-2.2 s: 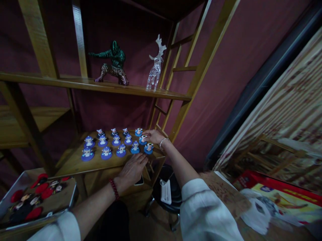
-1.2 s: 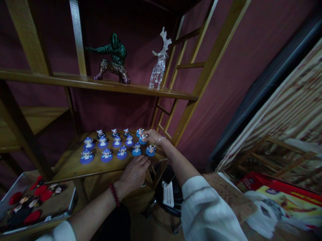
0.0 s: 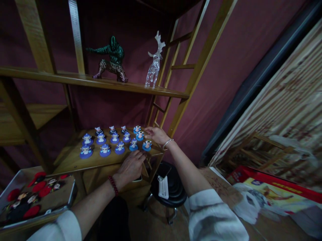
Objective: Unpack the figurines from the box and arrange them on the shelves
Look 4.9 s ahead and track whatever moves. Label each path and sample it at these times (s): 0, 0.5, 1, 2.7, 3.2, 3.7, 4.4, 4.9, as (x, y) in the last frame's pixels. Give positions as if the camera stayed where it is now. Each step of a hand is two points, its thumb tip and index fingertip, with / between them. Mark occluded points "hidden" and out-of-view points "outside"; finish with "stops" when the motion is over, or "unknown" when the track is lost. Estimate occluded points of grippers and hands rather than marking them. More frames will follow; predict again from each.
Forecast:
left hand: (141, 163)/(149, 157) (141, 163)/(148, 158) (142, 163)/(148, 156) (140, 167)/(147, 158) (125, 184)/(134, 178) (89, 202)/(100, 195) (9, 222)/(26, 213) outside/(5, 220)
right hand: (144, 138)/(143, 131) (147, 149)/(144, 139) (146, 147)/(143, 140) (145, 148)/(147, 140) (134, 168)/(133, 163) (96, 188)/(94, 185) (32, 206)/(27, 205) (28, 204)/(21, 204)

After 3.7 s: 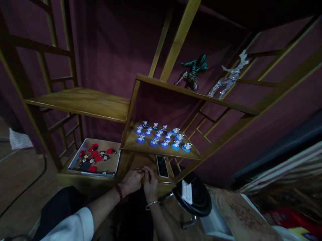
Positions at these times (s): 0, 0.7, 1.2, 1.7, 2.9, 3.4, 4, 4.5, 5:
left hand: (140, 178)/(147, 177) (89, 171)/(96, 169) (79, 169)/(83, 169) (80, 168)/(80, 168) (85, 162)/(87, 155) (87, 164)/(93, 161) (89, 164)/(92, 161) (89, 162)/(92, 159) (90, 160)/(93, 159)
right hand: (147, 170)/(144, 168) (101, 166)/(97, 164) (95, 164)/(91, 162) unknown

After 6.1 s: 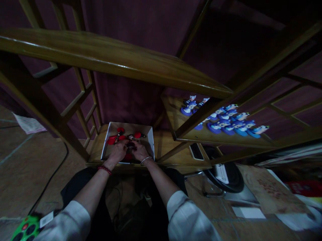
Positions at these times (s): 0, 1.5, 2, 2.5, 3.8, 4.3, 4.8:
small figurine with black base: (131, 145) (139, 145) (140, 145) (140, 146) (139, 148) (137, 149) (135, 150)
right hand: (131, 150)/(129, 142) (137, 146)/(138, 142) (137, 146)/(139, 142) (136, 148)/(136, 144) (136, 151)/(136, 146) (137, 153)/(135, 149) (136, 153)/(133, 148)

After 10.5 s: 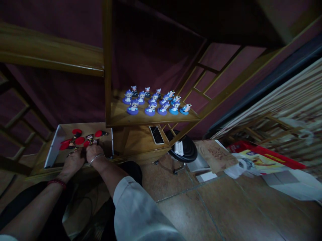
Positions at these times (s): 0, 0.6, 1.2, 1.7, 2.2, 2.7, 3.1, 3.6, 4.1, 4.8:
right hand: (89, 152)/(88, 151) (89, 152)/(89, 151) (89, 153)/(87, 147) (91, 153)/(87, 146) (89, 152)/(88, 147) (88, 153)/(87, 149) (89, 152)/(88, 149) (86, 155)/(84, 147) (99, 143)/(97, 142) (97, 144)/(95, 139)

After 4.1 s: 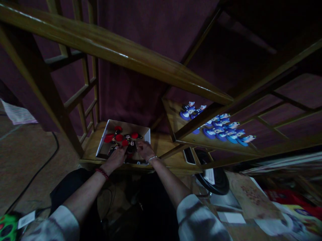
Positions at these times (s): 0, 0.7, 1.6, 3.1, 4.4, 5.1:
right hand: (139, 148)/(136, 145) (136, 148)/(134, 142) (132, 155)/(128, 150) (131, 151)/(131, 146) stops

